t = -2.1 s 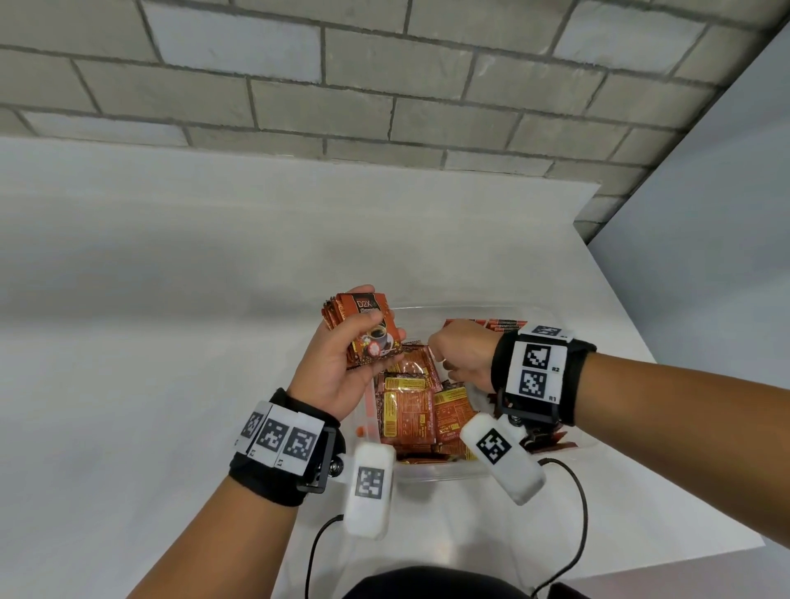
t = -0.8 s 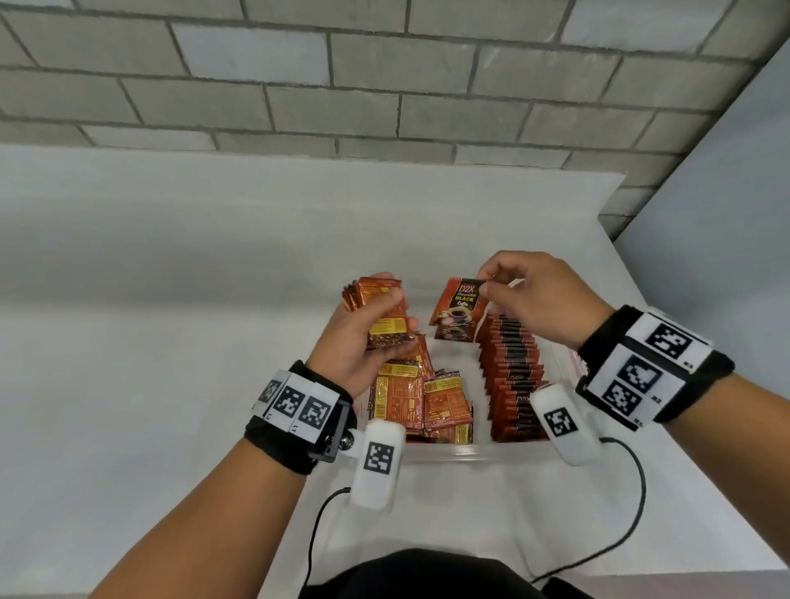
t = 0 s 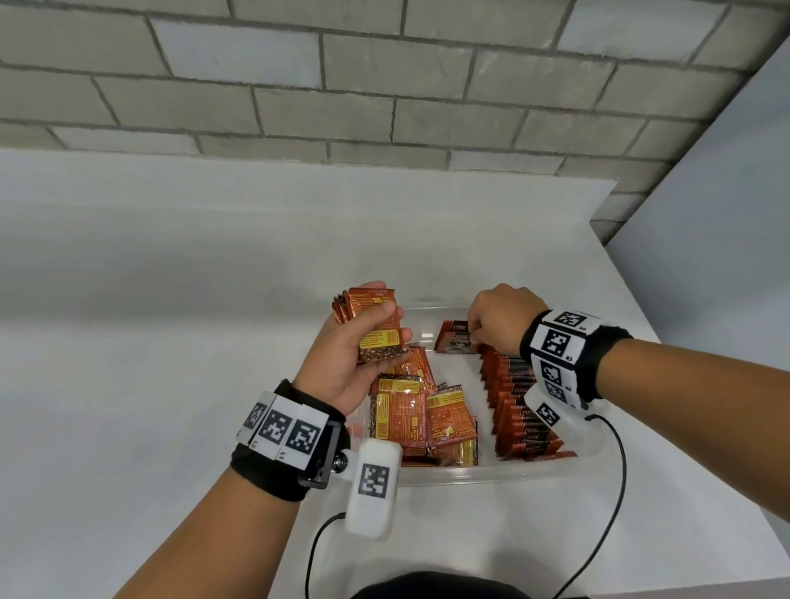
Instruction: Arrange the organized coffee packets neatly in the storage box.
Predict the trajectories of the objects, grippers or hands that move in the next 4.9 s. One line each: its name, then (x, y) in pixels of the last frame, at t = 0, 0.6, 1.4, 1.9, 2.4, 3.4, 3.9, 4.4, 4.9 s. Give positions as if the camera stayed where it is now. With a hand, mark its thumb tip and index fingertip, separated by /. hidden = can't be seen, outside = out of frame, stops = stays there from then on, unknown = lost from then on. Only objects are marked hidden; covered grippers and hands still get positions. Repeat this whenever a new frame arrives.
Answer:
stack of orange coffee packets: (370, 322) (373, 320) (406, 344) (381, 325) (389, 320) (353, 319) (355, 319) (361, 323) (386, 336)
orange and black coffee packet 1: (456, 336) (456, 337) (474, 348) (474, 348) (474, 348) hidden hidden hidden hidden
orange and black coffee packet 2: hidden hidden (430, 315) (434, 328) (445, 299) (454, 341) (451, 343) (457, 341) hidden
left hand: (393, 307)/(393, 292) (397, 305)/(401, 296) (438, 313)/(452, 308) (420, 318)/(413, 285) (428, 325)/(415, 278) (379, 316)/(367, 276) (382, 315)/(369, 275) (374, 301)/(377, 283) (425, 331)/(420, 291)
right hand: (472, 334)/(474, 334) (479, 314)/(482, 319) (435, 327)/(427, 275) (447, 369)/(441, 309) (467, 307)/(469, 299) (470, 321)/(463, 330) (480, 314)/(473, 332) (469, 315)/(476, 316) (429, 338)/(433, 313)

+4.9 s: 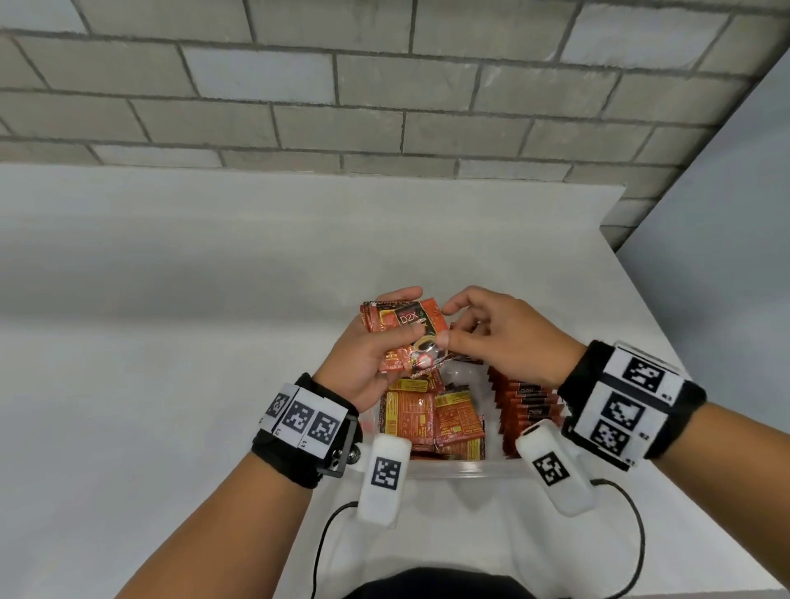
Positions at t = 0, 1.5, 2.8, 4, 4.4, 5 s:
stack of orange coffee packets: (393, 335) (375, 323) (374, 324) (401, 339) (381, 323) (373, 325)
orange and black coffee packet 3: (422, 331) (464, 342) (465, 346) hidden hidden hidden
orange and black coffee packet 4: hidden hidden hidden (448, 339) (468, 346) (459, 347)
left hand: (429, 330)/(425, 293) (396, 315)/(397, 282) (387, 307)/(394, 286) (438, 347)/(440, 303) (401, 309)/(398, 285) (392, 310)/(394, 287)
right hand: (433, 336)/(437, 313) (475, 330)/(471, 328) (471, 332)/(478, 327) (455, 315)/(444, 286) (486, 337)/(482, 329) (484, 345)/(485, 344)

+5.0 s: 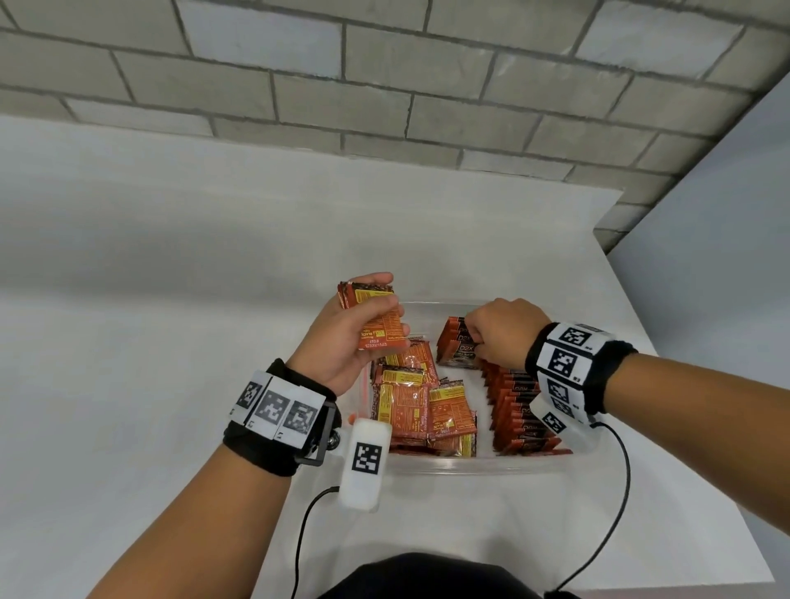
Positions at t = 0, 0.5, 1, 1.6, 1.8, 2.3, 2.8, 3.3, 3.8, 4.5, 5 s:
stack of orange coffee packets: (375, 316) (375, 317) (385, 321) (394, 330) (386, 327) (381, 330) (365, 323) (366, 323) (370, 327) (386, 328) (396, 330)
orange and black coffee packet 5: hidden hidden (398, 324) (448, 316) (436, 326) (473, 341) (460, 343) (460, 345) (461, 345) (472, 362) (472, 362)
orange and black coffee packet 6: hidden hidden hidden hidden hidden hidden hidden hidden hidden (425, 339) (450, 331)
left hand: (397, 301)/(398, 277) (397, 302)/(399, 279) (398, 312)/(411, 286) (414, 304)/(422, 291) (426, 329)/(423, 289) (407, 311)/(401, 305) (388, 303)/(385, 296) (388, 301)/(389, 292) (388, 302)/(390, 301) (426, 328)/(430, 303) (434, 327)/(438, 308)
right hand: (481, 341)/(482, 340) (476, 337)/(478, 333) (455, 316)/(465, 312) (446, 332)/(462, 324) (442, 347)/(443, 329) (481, 330)/(478, 323) (480, 341)/(479, 338) (486, 339)/(487, 339) (475, 347)/(484, 334) (441, 307)/(439, 293) (454, 308)/(428, 297)

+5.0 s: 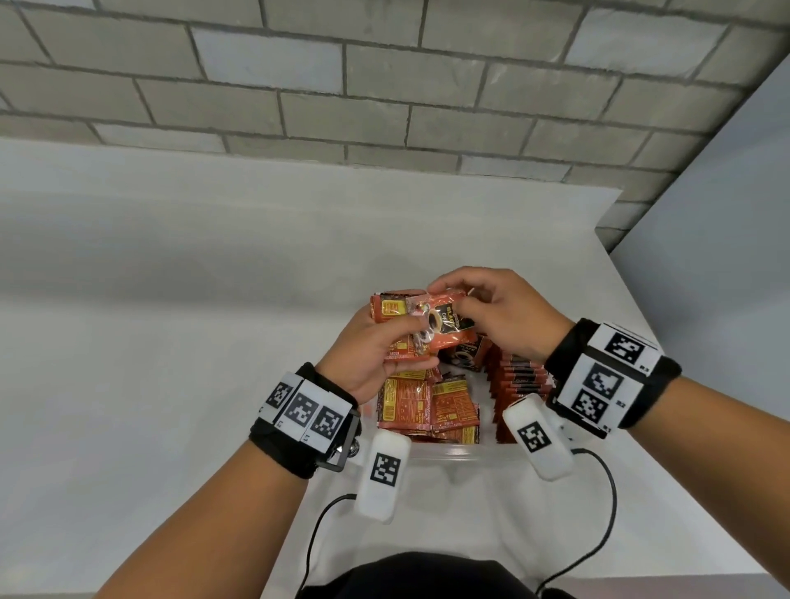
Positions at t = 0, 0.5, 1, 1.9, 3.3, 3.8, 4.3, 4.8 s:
stack of orange coffee packets: (396, 324) (374, 310) (372, 315) (372, 315) (400, 320) (387, 315) (373, 312) (372, 312)
orange and black coffee packet 6: (447, 322) (454, 308) (460, 341) (459, 342) (471, 350) (471, 350) hidden hidden
orange and black coffee packet 7: hidden hidden hidden hidden (439, 314) (434, 317) (466, 342) (460, 342)
left hand: (432, 319)/(436, 302) (401, 297)/(395, 291) (393, 299)/(391, 296) (393, 298)/(391, 296) (432, 298)/(442, 301) (419, 307)/(424, 297) (396, 291)/(401, 290) (394, 291)/(400, 293)
right hand: (451, 302)/(425, 291) (467, 299)/(458, 286) (475, 347)/(475, 340) (482, 334)/(479, 335) (450, 324)/(455, 301) (446, 317)/(441, 287) (485, 334)/(477, 331) (484, 340)/(482, 342)

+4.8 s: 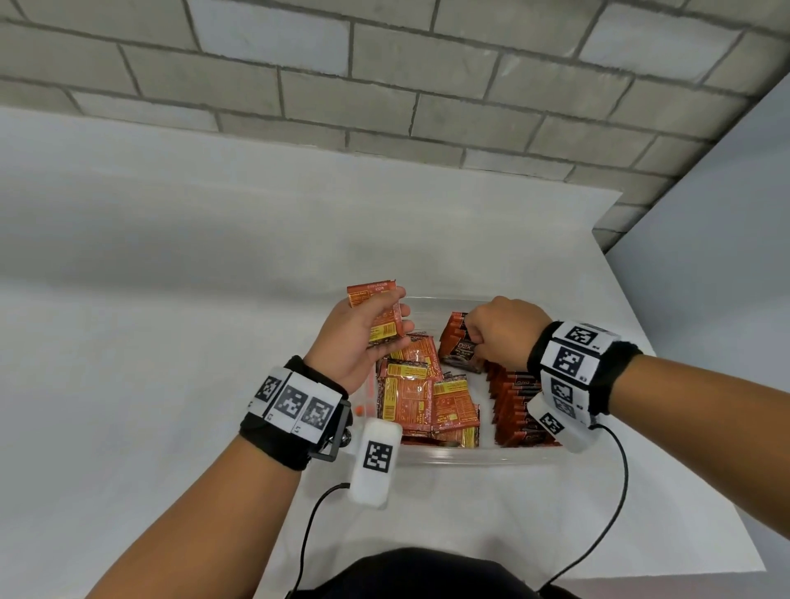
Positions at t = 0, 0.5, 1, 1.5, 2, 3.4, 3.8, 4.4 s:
stack of orange coffee packets: (377, 310) (378, 311) (379, 311) (394, 311) hidden hidden hidden hidden
orange and black coffee packet 8: hidden hidden hidden hidden (484, 309) (503, 329) (471, 340) (456, 342)
left hand: (401, 289)/(407, 291) (401, 289)/(409, 290) (404, 289)/(410, 289) (404, 303)/(410, 298) (480, 305)/(481, 309) (491, 333)/(487, 321) (433, 266)/(434, 266) (373, 319)/(385, 295)
right hand: (486, 341)/(484, 343) (494, 339)/(489, 344) (483, 353)/(488, 339) (482, 335)/(490, 326) (492, 320)/(504, 315) (512, 320)/(513, 309) (485, 347)/(481, 346) (484, 344)/(477, 348)

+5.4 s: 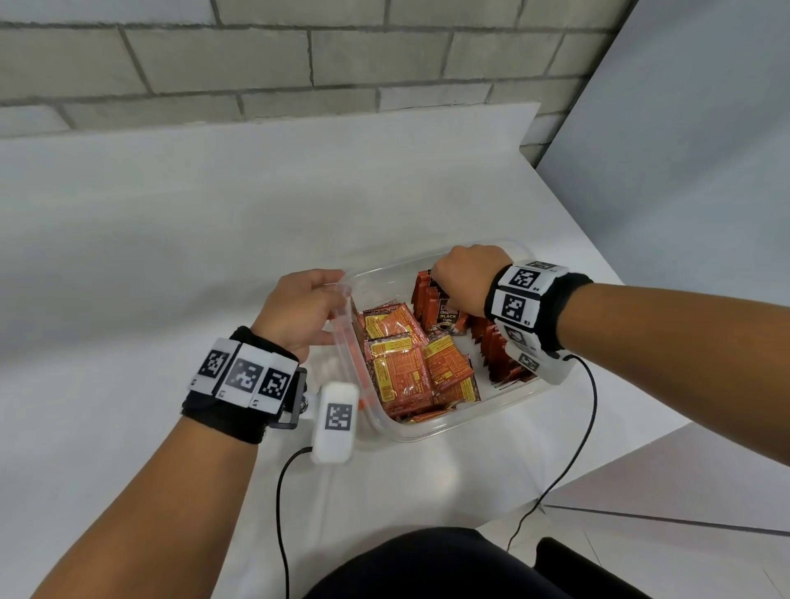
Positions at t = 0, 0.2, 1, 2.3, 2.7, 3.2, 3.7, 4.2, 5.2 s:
bunch of orange and yellow coffee packets: hidden hidden (449, 369) (503, 330) (456, 259) (358, 263) (352, 292) (351, 294) (365, 287)
small bunch of orange and yellow coffee packets: hidden hidden hidden (446, 367) (446, 367) (446, 367) (441, 366) (448, 355) (426, 276)
left hand: (344, 301)/(347, 275) (345, 302)/(350, 275) (343, 302)/(346, 274) (336, 273)/(334, 259) (440, 211)/(425, 223) (368, 250)/(393, 233) (360, 282)/(383, 265) (362, 283)/(383, 267) (390, 264)/(413, 267)
right hand: (449, 295)/(453, 288) (450, 304)/(459, 295) (435, 360)/(452, 357) (487, 324)/(489, 320) (448, 256)/(435, 232) (452, 286)/(455, 297) (443, 357)/(450, 356) (448, 370)/(450, 368) (424, 277)/(411, 267)

